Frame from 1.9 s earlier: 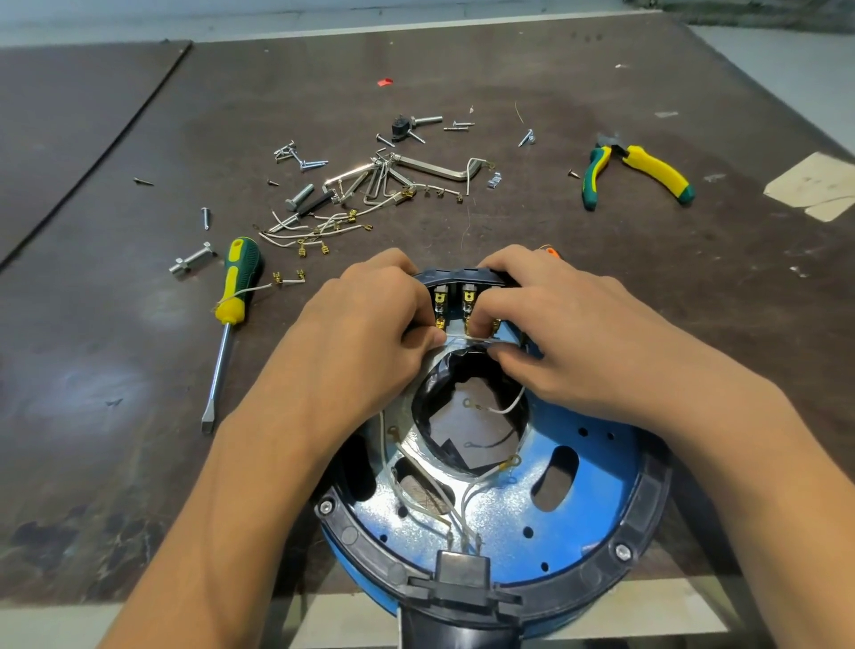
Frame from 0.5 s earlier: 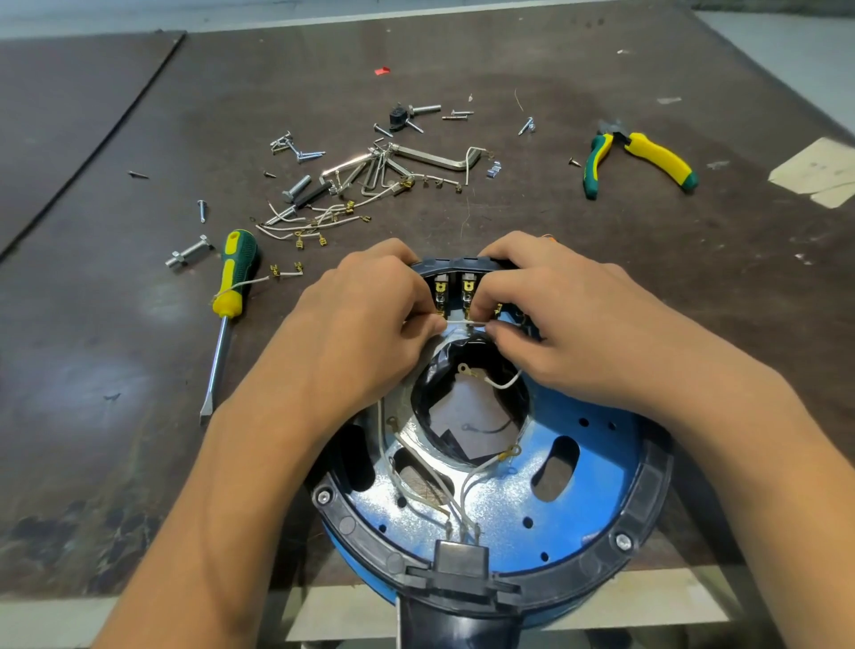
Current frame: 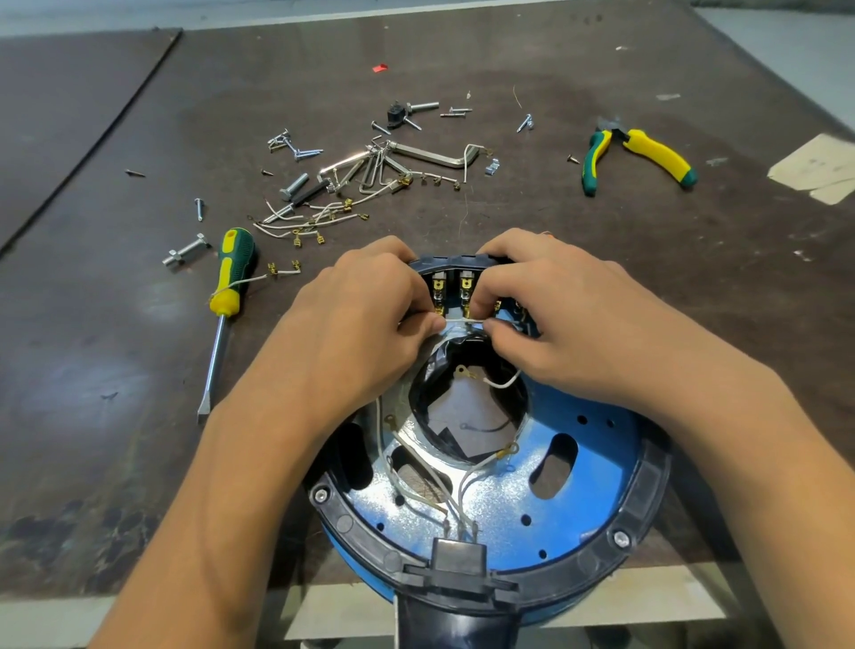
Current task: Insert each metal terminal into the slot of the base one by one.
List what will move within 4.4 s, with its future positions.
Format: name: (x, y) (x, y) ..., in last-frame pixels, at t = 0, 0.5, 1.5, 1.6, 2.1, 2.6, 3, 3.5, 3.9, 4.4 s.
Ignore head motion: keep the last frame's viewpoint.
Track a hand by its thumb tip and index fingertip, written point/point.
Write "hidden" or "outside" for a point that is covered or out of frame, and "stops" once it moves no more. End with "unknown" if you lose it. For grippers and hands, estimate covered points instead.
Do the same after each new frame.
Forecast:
right hand: (476, 318)/(473, 319) (478, 315)/(469, 323) (486, 311)/(469, 317) (486, 317)/(469, 318) (486, 309)/(467, 312) (488, 308)/(468, 313) (485, 314)/(465, 315) (487, 308)/(467, 310) stops

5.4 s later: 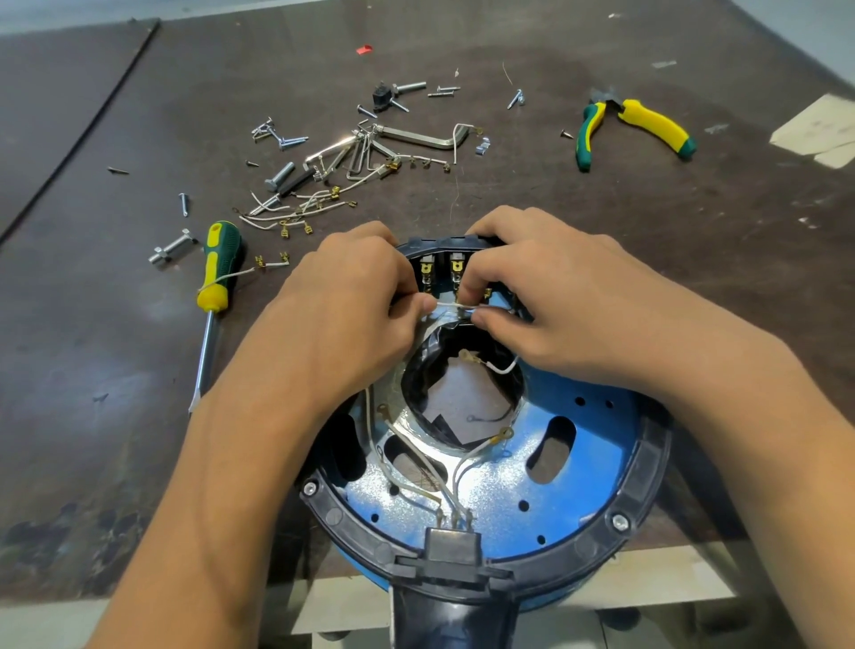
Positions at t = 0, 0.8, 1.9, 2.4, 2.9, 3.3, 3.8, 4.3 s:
round blue appliance base with black rim: (474, 455) (470, 449) (481, 468) stops
left hand: (434, 290)/(415, 301) (436, 299)/(431, 208) (438, 319)/(435, 235) (443, 320)/(442, 274) (466, 326)/(453, 312) (465, 320)/(449, 310) (459, 317)/(441, 312) (449, 318)/(436, 249)
right hand: (466, 305)/(458, 297) (465, 297)/(457, 295) (461, 314)/(455, 320) (459, 322)/(452, 324) (468, 317)/(449, 324) (468, 317)/(447, 324) (462, 316)/(442, 316) (468, 316)/(455, 270)

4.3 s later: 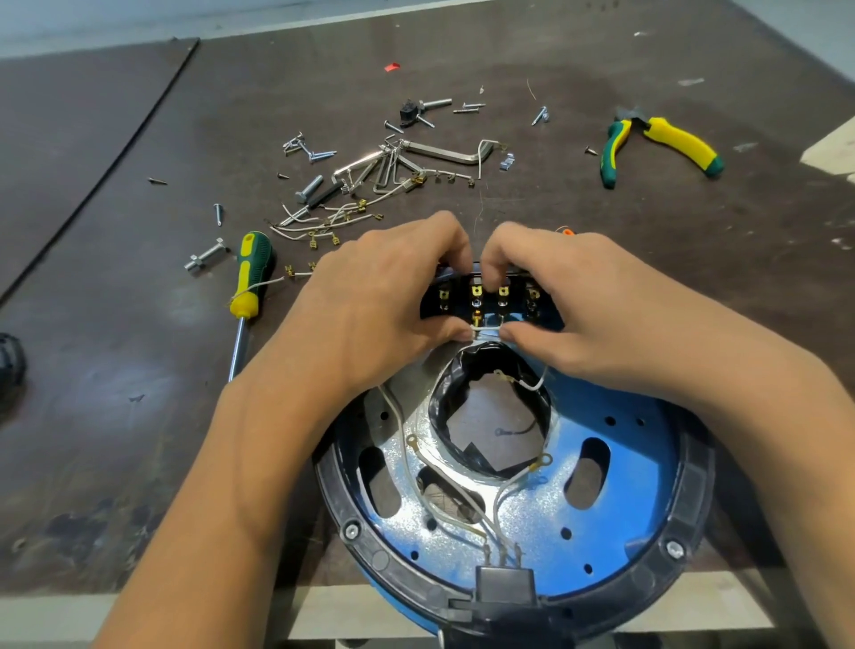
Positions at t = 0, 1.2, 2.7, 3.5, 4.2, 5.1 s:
left hand: (476, 332)/(465, 265) (500, 339)/(489, 244) (492, 334)/(509, 324) (484, 331)/(501, 328) (479, 334)/(499, 328) (488, 333)/(502, 324)
right hand: (495, 331)/(484, 286) (487, 336)/(492, 253) (499, 329)/(499, 326) (496, 334)/(505, 335) (497, 338)/(496, 342) (499, 332)/(488, 239)

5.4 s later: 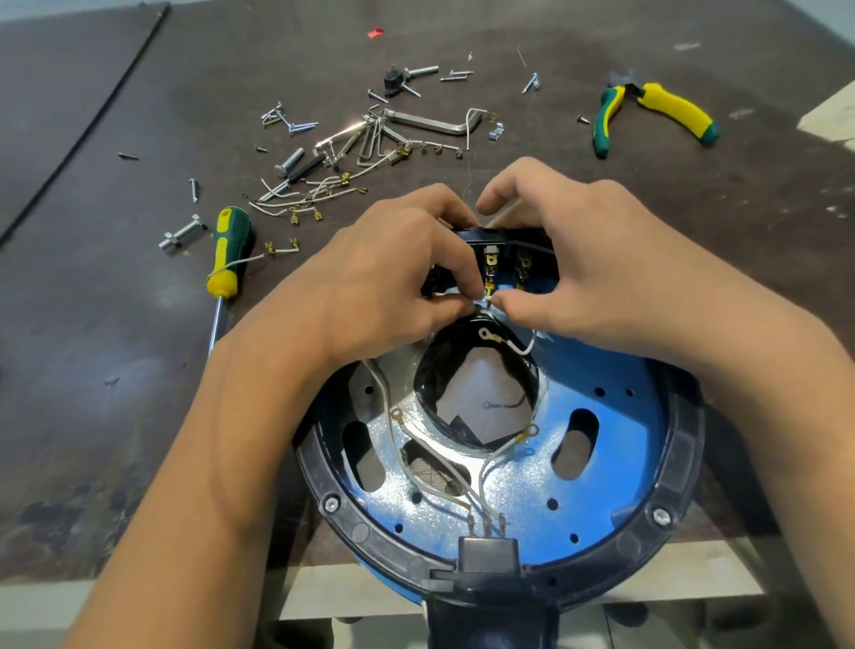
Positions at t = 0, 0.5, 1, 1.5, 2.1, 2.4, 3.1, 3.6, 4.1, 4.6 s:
left hand: (479, 305)/(488, 297) (479, 309)/(501, 286) (474, 310)/(500, 283) (473, 307)/(498, 288) (472, 308)/(505, 290) (469, 304)/(500, 284) (470, 306)/(489, 295) (468, 306)/(486, 294) (466, 304)/(479, 290) (462, 302)/(458, 277)
right hand: (487, 300)/(479, 214) (487, 303)/(472, 221) (490, 305)/(466, 212) (487, 312)/(499, 301) (485, 311)/(484, 323) (490, 305)/(496, 307) (486, 302)/(494, 245) (480, 298)/(466, 225) (478, 295)/(467, 228) (482, 293)/(472, 232)

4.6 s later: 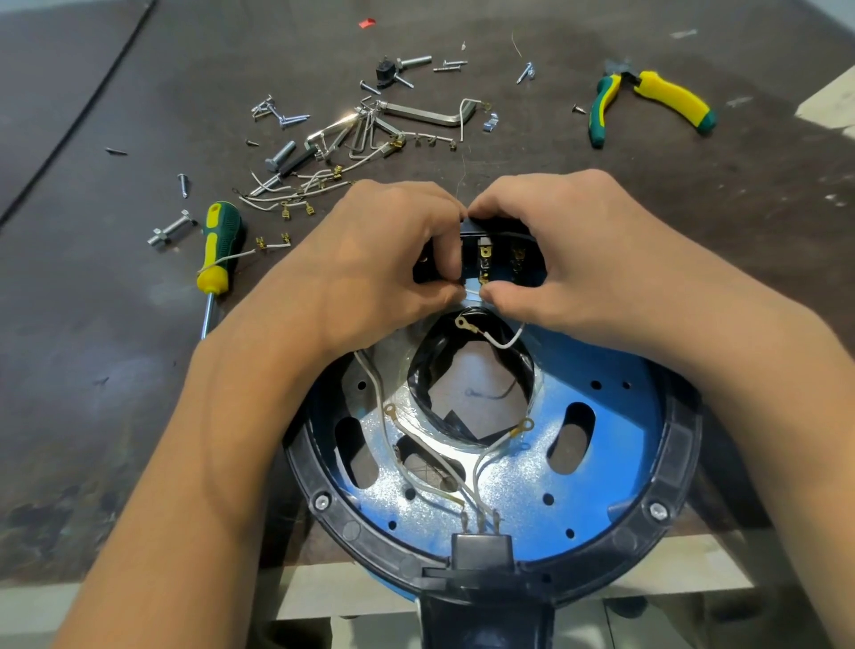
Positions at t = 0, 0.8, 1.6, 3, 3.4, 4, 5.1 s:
white wire with brass terminals: (476, 293) (474, 291) (474, 288) (521, 294) (519, 290) (519, 293) (503, 288)
left hand: (457, 296)/(452, 271) (473, 298)/(474, 193) (467, 292)/(480, 196) (479, 287)/(515, 284) (484, 286)/(520, 285) (473, 286)/(521, 285) (478, 288)/(513, 285)
right hand: (476, 287)/(466, 224) (475, 290)/(468, 223) (473, 292)/(459, 212) (526, 297)/(514, 304) (521, 292)/(515, 310) (525, 308)/(520, 320) (499, 287)/(495, 249)

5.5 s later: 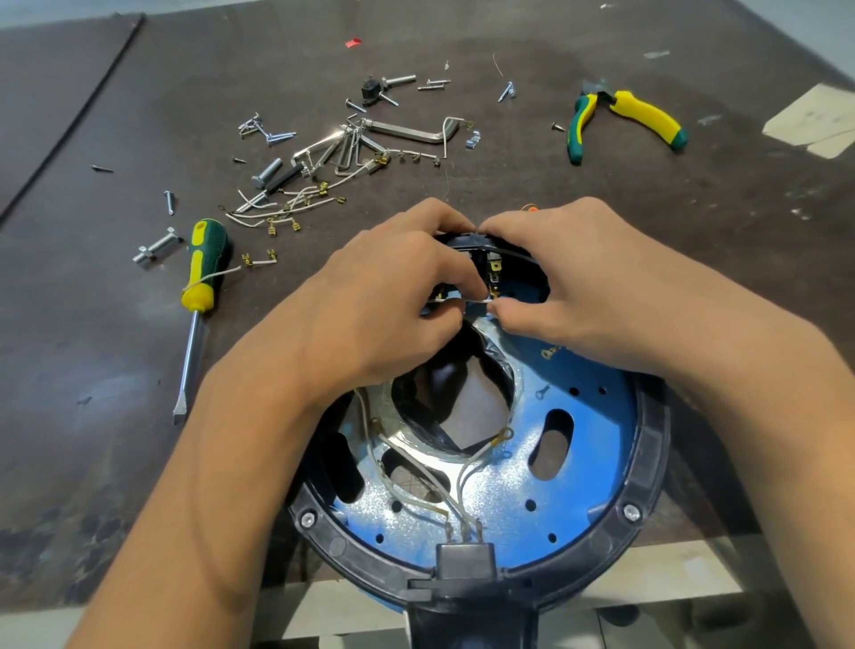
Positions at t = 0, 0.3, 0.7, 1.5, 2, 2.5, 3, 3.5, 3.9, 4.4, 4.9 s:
left hand: (458, 304)/(496, 297) (457, 300)/(495, 295) (457, 301)/(495, 294) (437, 281)/(493, 290) (432, 274)/(473, 271) (461, 302)/(475, 206) (465, 291)/(481, 212) (461, 297)/(481, 215) (457, 302)/(476, 216) stops
right hand: (477, 300)/(473, 264) (470, 308)/(470, 246) (470, 299)/(475, 263) (471, 300)/(474, 249) (474, 302)/(474, 251) (472, 310)/(476, 238) (473, 304)/(479, 245) (473, 304)/(476, 242) (462, 318)/(467, 237) (461, 304)/(473, 243) (460, 302)/(477, 242)

